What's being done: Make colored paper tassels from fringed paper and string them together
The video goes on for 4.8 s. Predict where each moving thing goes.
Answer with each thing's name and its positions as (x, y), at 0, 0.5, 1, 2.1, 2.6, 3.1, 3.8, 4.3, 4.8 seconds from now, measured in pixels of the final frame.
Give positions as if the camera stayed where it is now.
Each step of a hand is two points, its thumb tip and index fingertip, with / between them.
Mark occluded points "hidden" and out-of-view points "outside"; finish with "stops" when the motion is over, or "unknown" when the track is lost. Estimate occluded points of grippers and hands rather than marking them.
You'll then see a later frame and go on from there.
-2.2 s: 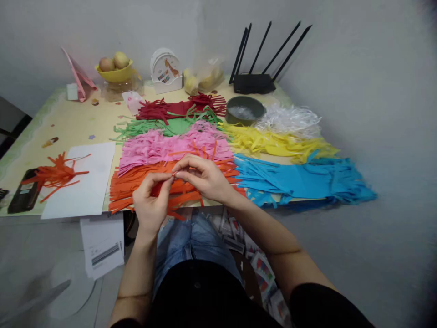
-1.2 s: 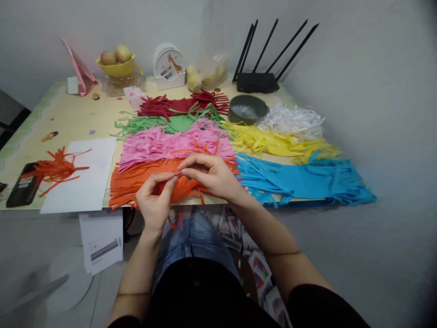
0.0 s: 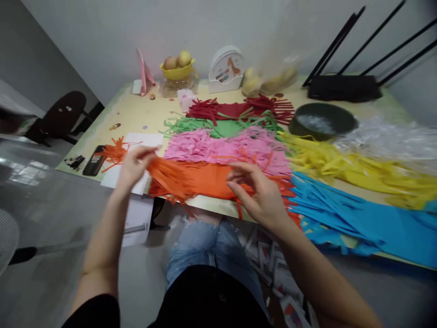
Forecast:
orange paper tassel: (169, 177) (117, 149) hidden hidden hidden hidden (120, 151) stops
blue fringed paper sheet: hidden hidden hidden outside outside outside (261, 75) (229, 149) (249, 154)
left hand: (152, 153)/(155, 149) (133, 158)/(134, 160) unknown
right hand: (228, 182)/(227, 169) (278, 205)/(276, 198) outside/(426, 234) outside outside (433, 230)/(414, 213) outside (259, 141)/(246, 144) (282, 157)/(274, 152)

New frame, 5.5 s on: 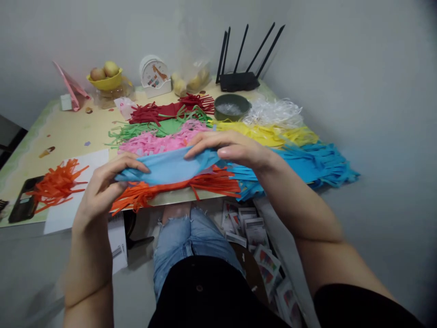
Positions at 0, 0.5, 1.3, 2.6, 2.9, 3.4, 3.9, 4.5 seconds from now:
blue fringed paper sheet: (171, 167) (174, 168) (169, 173) (168, 176) (166, 177) (171, 178) (171, 179) (173, 190)
left hand: (134, 179)/(145, 176) (171, 173)/(164, 175) (142, 183)/(146, 185) (146, 182)/(147, 176) (145, 186)/(148, 189) (156, 186)/(154, 181) (155, 185)/(157, 179) (163, 192)/(171, 188)
right hand: (204, 160)/(188, 165) (191, 166)/(179, 162) (200, 169)/(190, 174) (187, 172)/(181, 172) (190, 175)/(182, 178) (189, 175)/(187, 175) (186, 178)/(180, 177) (193, 190)/(184, 196)

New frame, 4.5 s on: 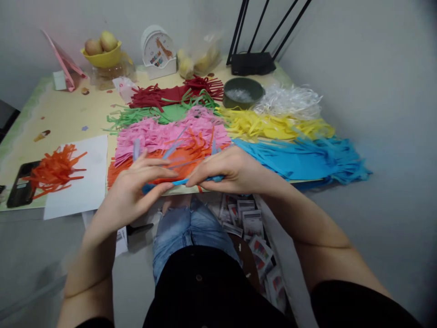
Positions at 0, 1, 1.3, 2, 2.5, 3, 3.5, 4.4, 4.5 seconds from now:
blue fringed paper sheet: (178, 183) (180, 166) (182, 149) (181, 178) (181, 161) (170, 173) (172, 179) stops
left hand: (166, 185)/(175, 180) (170, 164)/(176, 157) (170, 148)/(173, 146) (173, 157)/(171, 160) (172, 142)/(170, 143) (168, 161)/(169, 163) (168, 169)/(167, 169) (167, 172)/(164, 171) (169, 172)/(165, 168)
right hand: (199, 183)/(188, 190) (175, 163)/(174, 167) (181, 149)/(174, 150) (229, 90)/(234, 87) (182, 137)/(182, 136) (171, 159)/(170, 159) (166, 164)/(170, 162) (170, 165)/(170, 166) (170, 164)/(171, 167)

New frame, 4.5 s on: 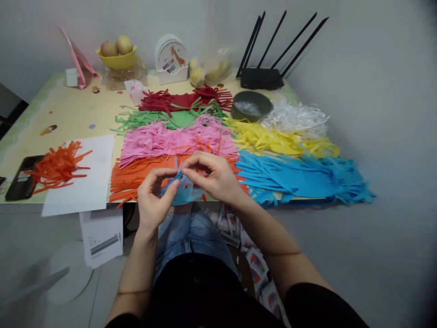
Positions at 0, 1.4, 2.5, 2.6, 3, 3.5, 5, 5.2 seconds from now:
blue fringed paper sheet: (180, 188) (59, 159) stops
blue fringed paper sheet: hidden hidden (326, 168) (330, 167) (313, 140) (197, 72) (197, 160) (201, 162)
left hand: (180, 179)/(176, 175) (104, 164)/(109, 156) (311, 174)/(311, 175) (310, 169)/(311, 172) (289, 127)/(290, 129) (177, 95)/(175, 92) (164, 168)/(162, 167) (167, 166)/(166, 172)
right hand: (181, 172)/(182, 175) (316, 173)/(307, 172) (336, 183)/(333, 179) (339, 182)/(333, 175) (317, 169)/(311, 154) (333, 145)/(335, 126) (231, 158)/(215, 158) (235, 163)/(217, 162)

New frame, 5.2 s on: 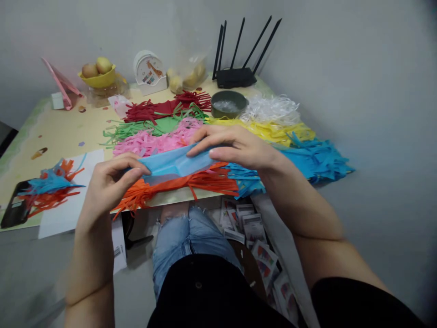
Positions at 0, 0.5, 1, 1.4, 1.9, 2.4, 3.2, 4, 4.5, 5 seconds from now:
blue fringed paper sheet: (175, 163) (171, 161) (178, 164) (177, 168) (179, 168) (181, 172) (179, 173) (181, 172) (182, 182) (179, 180)
left hand: (144, 171)/(146, 177) (156, 175)/(154, 161) (162, 172)/(156, 175) (152, 175)/(153, 180) (162, 177)/(155, 167) (167, 176)/(161, 180) (165, 178)/(159, 186) (166, 178)/(168, 175) (174, 186)/(177, 182) (174, 185)/(177, 180)
right hand: (201, 159)/(190, 161) (191, 162)/(195, 161) (197, 162)/(199, 160) (205, 164)/(196, 169) (197, 168)/(190, 159) (200, 170)/(205, 173) (197, 174)/(194, 177) (198, 174)/(191, 172) (201, 184)/(192, 190) (184, 185)/(179, 187)

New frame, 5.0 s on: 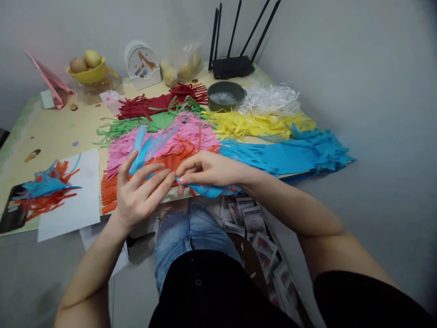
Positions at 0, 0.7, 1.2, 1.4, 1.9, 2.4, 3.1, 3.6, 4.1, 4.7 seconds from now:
blue fringed paper sheet: (175, 179) (178, 142) (173, 155) (174, 161) (172, 169) (169, 166) (160, 183) (155, 177) (157, 183) (159, 185)
left hand: (169, 184)/(172, 179) (171, 156)/(175, 153) (158, 159)/(162, 159) (160, 162)/(163, 158) (163, 156)/(161, 154) (167, 153)/(165, 154) (160, 172)/(160, 174) (157, 174)/(158, 173) (158, 177)/(158, 178) (165, 180)/(162, 174)
right hand: (179, 185)/(175, 186) (174, 151)/(174, 152) (213, 81)/(209, 85) (218, 91)/(214, 92) (217, 91)/(216, 93) (173, 154)/(172, 157) (162, 172)/(163, 173) (161, 172)/(160, 171) (159, 176)/(160, 175) (164, 174)/(167, 175)

